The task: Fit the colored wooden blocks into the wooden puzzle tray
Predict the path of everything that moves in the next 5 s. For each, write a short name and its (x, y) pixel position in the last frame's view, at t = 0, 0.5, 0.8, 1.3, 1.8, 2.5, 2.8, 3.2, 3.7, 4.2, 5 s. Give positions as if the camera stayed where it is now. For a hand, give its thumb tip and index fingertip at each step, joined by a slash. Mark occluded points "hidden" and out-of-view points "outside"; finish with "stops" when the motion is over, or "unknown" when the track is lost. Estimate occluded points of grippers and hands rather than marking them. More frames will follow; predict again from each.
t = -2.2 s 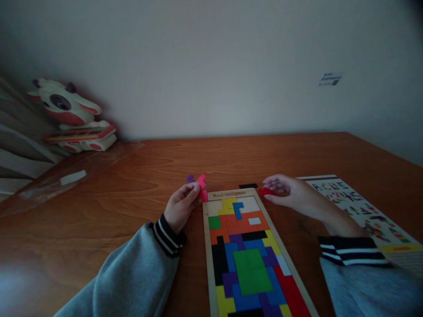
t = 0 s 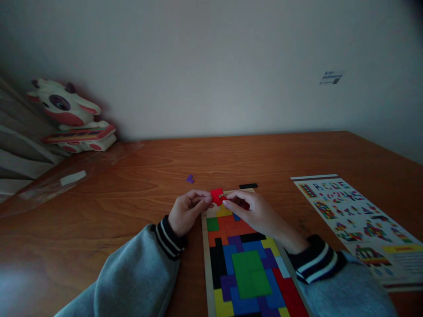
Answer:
red zigzag block: (217, 195) (222, 205) (229, 193) (224, 210) (222, 208) (221, 212) (221, 214) (222, 219) (223, 217) (186, 182) (176, 172)
red zigzag block: (215, 201) hidden hidden hidden hidden hidden hidden hidden hidden hidden (171, 175)
black bar block: (248, 186) (248, 186) (248, 186) (248, 186) (247, 185) (243, 199) stops
left hand: (212, 200)/(211, 197) (218, 208)/(219, 204) (214, 202)/(216, 197) (218, 211)/(219, 211) (217, 207)/(218, 208) (217, 209)/(218, 209) (217, 210)/(222, 209) (218, 215)/(226, 210) (218, 213)/(224, 211) (183, 176)/(185, 182) (165, 169)/(175, 175)
right hand: (225, 202)/(222, 204) (224, 213)/(214, 203) (233, 195)/(227, 193) (225, 215)/(224, 207) (254, 184)/(249, 183) (247, 195)/(244, 196) (247, 195)/(246, 193) (248, 202)/(246, 192) (249, 187)/(246, 189) (245, 181)/(242, 183) (192, 185)/(191, 182)

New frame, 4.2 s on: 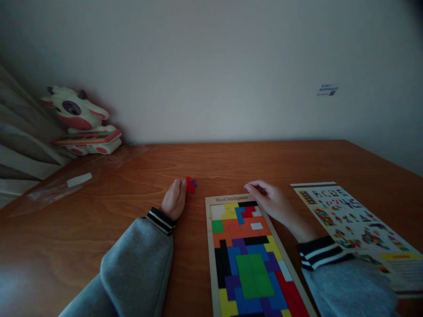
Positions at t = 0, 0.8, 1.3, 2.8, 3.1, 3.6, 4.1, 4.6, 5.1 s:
red zigzag block: (190, 186) (181, 175) (194, 181) (227, 206) (227, 207) (228, 207) (224, 196) (224, 197) (225, 194)
red zigzag block: hidden (177, 179) (191, 185) hidden hidden hidden (218, 199) (212, 193) (215, 199)
small purple block: (194, 183) (197, 182) (223, 175) (259, 210) (258, 209) (258, 214) hidden hidden hidden
left hand: (188, 180)/(190, 186) (171, 173)/(180, 179) (187, 180)/(192, 186) (223, 204)/(225, 205) (224, 204)/(226, 205) (224, 204)/(226, 206) (219, 193)/(223, 198) (211, 189)/(216, 194) (216, 200)/(216, 199)
right hand: (248, 186)/(245, 188) (196, 189)/(195, 186) (227, 176)/(221, 176) (257, 212)/(258, 208) (258, 210)/(259, 201) (258, 202)/(258, 204) (234, 198)/(234, 196) (227, 200)/(225, 195) (229, 199)/(227, 196)

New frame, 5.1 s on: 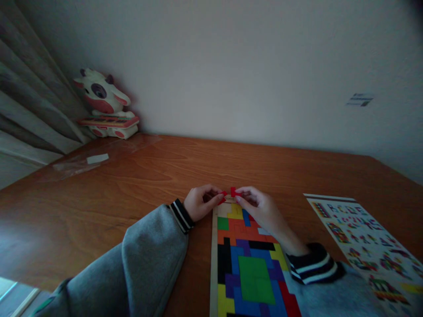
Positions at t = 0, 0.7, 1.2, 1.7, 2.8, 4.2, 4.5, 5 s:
red zigzag block: (234, 192) (236, 191) (235, 192) (235, 192) (226, 198) (224, 190) (223, 195) (224, 206)
red zigzag block: (223, 195) (225, 205) (222, 204) (227, 211) stops
left hand: (224, 196)/(223, 196) (220, 205)/(229, 198) (222, 205)/(231, 200) (221, 218)/(233, 211) (224, 202)/(224, 195) (219, 193)/(220, 190) (223, 204)/(222, 194) (221, 199)/(221, 199)
right hand: (237, 197)/(235, 194) (240, 196)/(235, 188) (240, 196)/(235, 189) (240, 196)/(235, 189) (234, 202)/(231, 197) (245, 207)/(246, 195) (246, 203)/(246, 195) (249, 198)/(246, 194)

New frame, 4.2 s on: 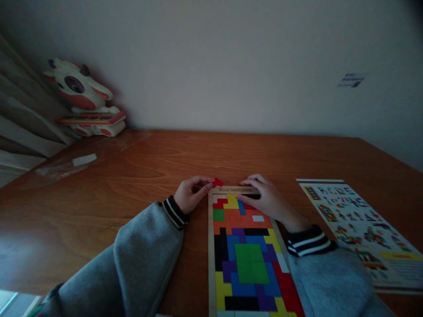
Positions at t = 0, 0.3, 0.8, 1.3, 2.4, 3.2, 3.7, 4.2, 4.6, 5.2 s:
red zigzag block: (217, 182) (217, 187) (218, 198) (216, 193) (205, 184) stops
red zigzag block: (220, 203) (220, 203) (220, 203) (220, 203) (220, 205) (250, 184) stops
green square block: (219, 215) (219, 215) (219, 215) (219, 215) (219, 215) (219, 218) (222, 218) (226, 221) (227, 219) (205, 188)
yellow T-shaped block: (231, 198) (231, 198) (231, 198) (231, 198) (231, 198) (231, 198) (235, 202) (237, 202) (236, 200) (249, 191)
left hand: (213, 186)/(214, 182) (217, 195)/(216, 186) (215, 191)/(215, 191) (217, 197)/(218, 188) (218, 223)/(222, 201) (225, 228)/(229, 213) (225, 223)/(228, 216) (227, 220)/(233, 217) (229, 225)/(232, 218) (209, 190)/(210, 185)
right hand: (239, 196)/(240, 185) (240, 193)/(240, 185) (243, 188)/(240, 184) (244, 187)/(241, 185) (228, 204)/(224, 198) (245, 187)/(242, 185) (231, 205)/(226, 201) (228, 205)/(225, 200) (232, 200)/(226, 196) (247, 180)/(248, 177)

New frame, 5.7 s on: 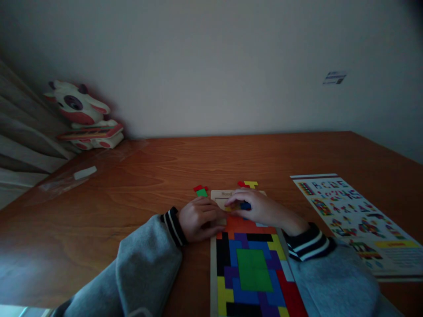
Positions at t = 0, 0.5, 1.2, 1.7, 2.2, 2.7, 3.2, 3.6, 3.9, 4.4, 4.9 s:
red zigzag block: (253, 212) (253, 212) (253, 212) (253, 212) (253, 212) (253, 212) (253, 212) (244, 206) (249, 207) (256, 207) (264, 201)
small purple block: (260, 213) (260, 213) (260, 213) (260, 213) (260, 213) (260, 213) (260, 213) (260, 213) (260, 213) (261, 206) (262, 201)
yellow T-shaped block: (231, 208) (233, 208) (248, 189) (234, 182) stops
orange U-shaped block: (233, 221) (233, 221) (236, 223) (235, 228) (206, 190) (210, 180) stops
blue zigzag block: (245, 206) (245, 206) (245, 206) (245, 206) (245, 206) (250, 206) (262, 182) stops
orange U-shaped block: (249, 227) (249, 227) (249, 227) (249, 227) (249, 227) (249, 227) (249, 227) (240, 222) (248, 215) (249, 220) (256, 207)
wooden puzzle tray: (251, 255) (251, 255) (251, 255) (251, 255) (251, 255) (251, 255) (238, 249) stops
left hand: (222, 230)/(229, 219) (222, 217)/(228, 212) (231, 226)/(237, 219) (233, 231)/(238, 224) (203, 192)/(206, 190) (219, 215)/(224, 202) (207, 203)/(214, 192) stops
right hand: (232, 212)/(225, 207) (231, 211)/(225, 202) (238, 192)/(236, 188) (241, 241)/(238, 223) (248, 227)/(247, 209) (245, 212)/(247, 209) (238, 202)/(236, 205) (233, 214)/(234, 213) (242, 223)/(243, 214) (248, 232)/(244, 219) (250, 213)/(249, 209)

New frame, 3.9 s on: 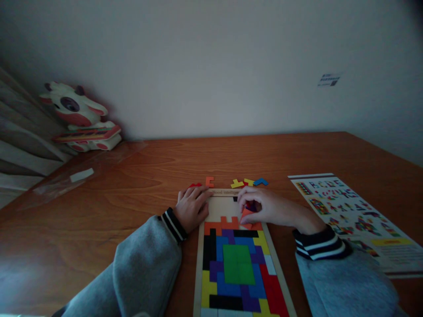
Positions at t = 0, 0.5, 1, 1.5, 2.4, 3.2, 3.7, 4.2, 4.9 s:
red zigzag block: (247, 207) (255, 207) (262, 201) (270, 184) (255, 172) stops
small purple block: (252, 207) (256, 203) (260, 199) (263, 196) hidden hidden hidden hidden hidden
orange U-shaped block: (247, 215) (248, 220) (254, 208) (265, 188) (274, 190) hidden hidden hidden hidden
orange U-shaped block: (256, 226) (256, 226) (256, 226) (256, 226) (238, 204) (252, 186) stops
small white block: (263, 228) (263, 228) (263, 228) (263, 228) (263, 228) (263, 228) (239, 199) (250, 191) (260, 183)
black bar block: (246, 233) (246, 233) (246, 233) (246, 233) (245, 219) (241, 215) (241, 213) (237, 210) (234, 209)
orange U-shaped block: (229, 224) (229, 224) (229, 224) (229, 224) (228, 209) (226, 206) (225, 205) (222, 204) (220, 207)
wooden puzzle tray: (237, 252) (237, 252) (237, 251) (234, 247) (233, 240) stops
left hand: (205, 205)/(214, 194) (205, 205)/(214, 194) (206, 205)/(214, 194) (204, 201)/(212, 192) (237, 253)/(245, 232) (234, 249)/(243, 228) (234, 246)/(241, 226) (233, 243)/(240, 222) (240, 260)/(250, 242)
right hand: (241, 223)/(242, 215) (247, 233)/(243, 219) (249, 213)/(248, 210) (260, 190)/(259, 185) (241, 210)/(237, 198) (250, 189)/(246, 186) (240, 197)/(239, 200) (252, 218)/(252, 198) (250, 225)/(252, 206)

